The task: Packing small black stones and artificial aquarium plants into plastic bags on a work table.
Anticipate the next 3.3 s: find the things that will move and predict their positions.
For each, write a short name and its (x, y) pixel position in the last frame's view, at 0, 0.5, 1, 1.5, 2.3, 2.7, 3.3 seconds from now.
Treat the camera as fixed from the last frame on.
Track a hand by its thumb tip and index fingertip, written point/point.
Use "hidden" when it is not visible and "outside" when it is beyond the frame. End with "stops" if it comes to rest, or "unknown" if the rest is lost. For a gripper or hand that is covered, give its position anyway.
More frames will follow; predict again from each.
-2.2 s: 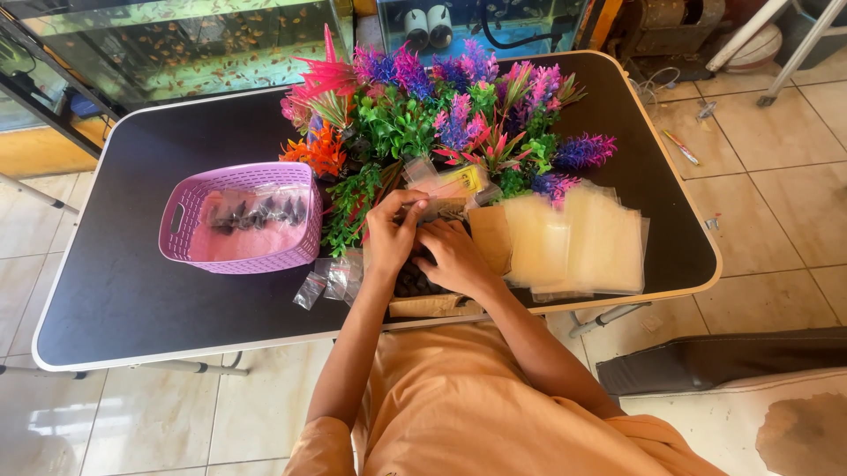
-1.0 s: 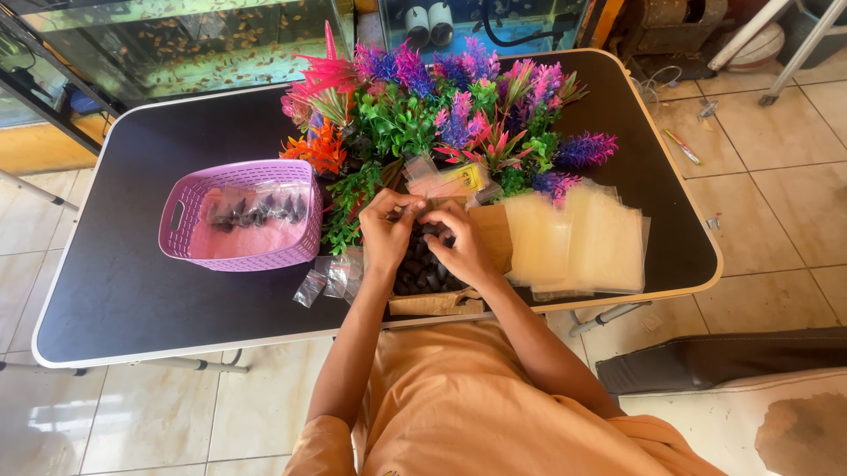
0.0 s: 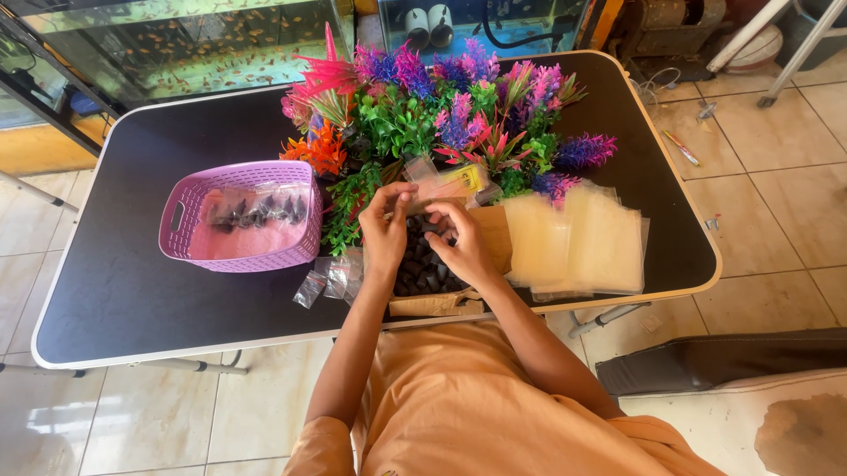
small clear plastic bag: (421, 206) (421, 209) (425, 208) (429, 208) (440, 208) (435, 209) (433, 212)
left hand: (406, 190)/(412, 183) (414, 197)/(417, 191) (426, 203)/(411, 194) (427, 205)/(416, 192) (435, 215)/(428, 205) (437, 222)/(435, 207) (435, 224)/(436, 209)
right hand: (426, 234)/(426, 208) (427, 233)/(427, 208) (430, 226)/(429, 215) (434, 223)/(441, 220) (446, 215)/(460, 219) (440, 217)/(454, 217) (436, 218)/(447, 216)

